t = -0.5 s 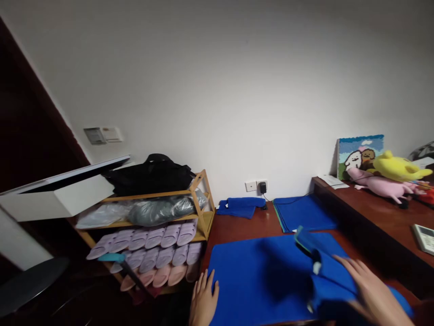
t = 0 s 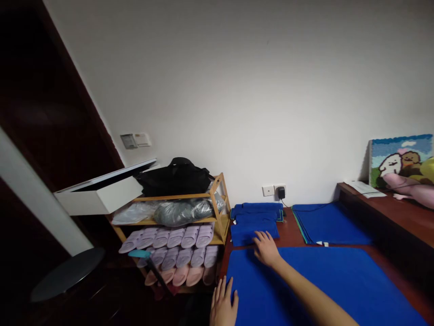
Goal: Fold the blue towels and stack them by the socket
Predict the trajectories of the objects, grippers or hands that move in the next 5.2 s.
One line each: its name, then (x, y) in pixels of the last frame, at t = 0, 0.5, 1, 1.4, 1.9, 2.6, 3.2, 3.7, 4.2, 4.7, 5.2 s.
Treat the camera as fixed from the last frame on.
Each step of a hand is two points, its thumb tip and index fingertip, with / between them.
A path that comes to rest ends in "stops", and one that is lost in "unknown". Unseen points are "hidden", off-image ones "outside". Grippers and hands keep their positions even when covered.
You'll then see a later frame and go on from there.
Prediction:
left hand: (232, 291)/(231, 277) (234, 288)/(232, 272) (234, 289)/(231, 274) (248, 259)/(246, 249) (246, 258)/(244, 247) (239, 258)/(237, 248) stops
right hand: (256, 250)/(253, 240) (377, 302)/(368, 283) (383, 296)/(375, 281) (277, 266)/(274, 252) (331, 258)/(329, 247) (355, 260)/(353, 249) (300, 260)/(297, 247) (354, 259)/(354, 248) (332, 255)/(331, 244) (318, 257)/(318, 246) (351, 255)/(353, 249)

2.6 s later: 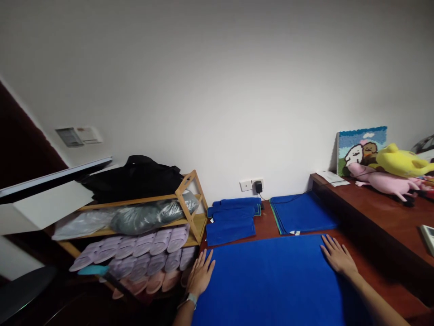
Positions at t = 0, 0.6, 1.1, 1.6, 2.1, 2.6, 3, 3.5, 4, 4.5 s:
left hand: (214, 260)/(212, 249) (213, 261)/(212, 250) (213, 261)/(212, 250) (213, 261)/(212, 250) (212, 261)/(212, 250) (212, 261)/(212, 250) (213, 261)/(212, 250) (213, 260)/(212, 249) (215, 283)/(215, 267) (215, 289)/(214, 272)
right hand: (322, 246)/(321, 236) (273, 253)/(272, 241) (321, 245)/(323, 234) (303, 245)/(303, 234) (290, 248)/(291, 237) (319, 242)/(322, 236) (248, 267)/(251, 251) (328, 252)/(331, 241) (317, 249)/(320, 238) (252, 286)/(256, 264)

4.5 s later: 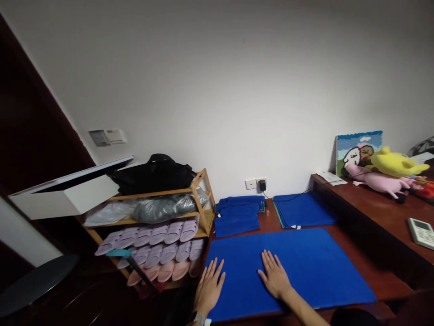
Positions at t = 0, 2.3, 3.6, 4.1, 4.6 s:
left hand: (223, 273)/(222, 259) (224, 272)/(223, 258) (222, 272)/(222, 258) (338, 292)/(336, 283) unknown
right hand: (257, 270)/(260, 253) (321, 261)/(322, 251) (325, 234)/(324, 229) stops

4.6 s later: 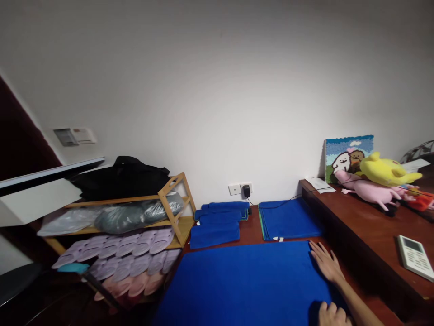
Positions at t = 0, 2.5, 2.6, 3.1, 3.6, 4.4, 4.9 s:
large blue towel with white tag: (250, 284) (197, 318) (195, 322) (200, 307) outside (244, 302) (216, 304)
right hand: (313, 253)/(306, 245) (192, 259)/(195, 257) (199, 253)/(203, 251) (251, 245)/(254, 236) (274, 266)/(275, 253) (231, 230)/(229, 227) (258, 322)/(258, 300)

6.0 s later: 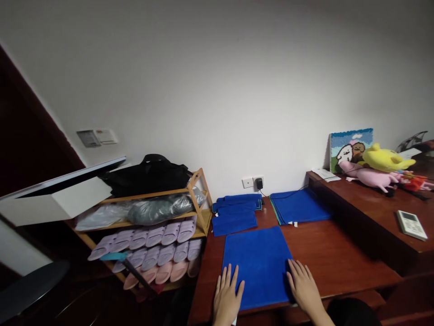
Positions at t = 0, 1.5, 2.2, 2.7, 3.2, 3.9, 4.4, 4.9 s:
left hand: (240, 281)/(237, 264) (241, 270)/(233, 257) (279, 249)/(276, 238) (234, 250)/(226, 243) (233, 251)/(227, 242) (248, 242)/(244, 234) (234, 245)/(229, 236) (264, 239)/(261, 229)
right hand: (286, 273)/(285, 260) (277, 250)/(277, 239) (278, 250)/(276, 239) (277, 247)/(279, 237) (275, 240)/(276, 231) stops

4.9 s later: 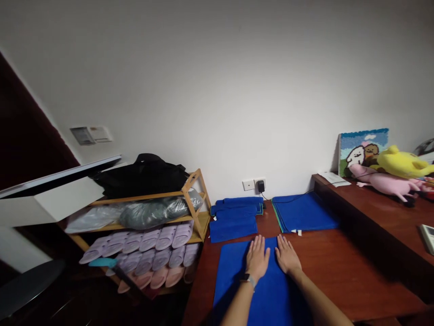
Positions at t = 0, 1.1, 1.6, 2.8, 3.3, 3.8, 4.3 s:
left hand: (266, 250)/(262, 238) (231, 257)/(227, 247) (273, 258)/(270, 246) (236, 266)/(230, 254) (264, 267)/(260, 252) (229, 282)/(221, 268) (228, 284)/(219, 270)
right hand: (277, 249)/(278, 238) (279, 257)/(281, 245) (279, 258)/(280, 245) (279, 263)/(280, 250) (279, 264)/(280, 250) (279, 263)/(281, 250) (286, 284)/(286, 266)

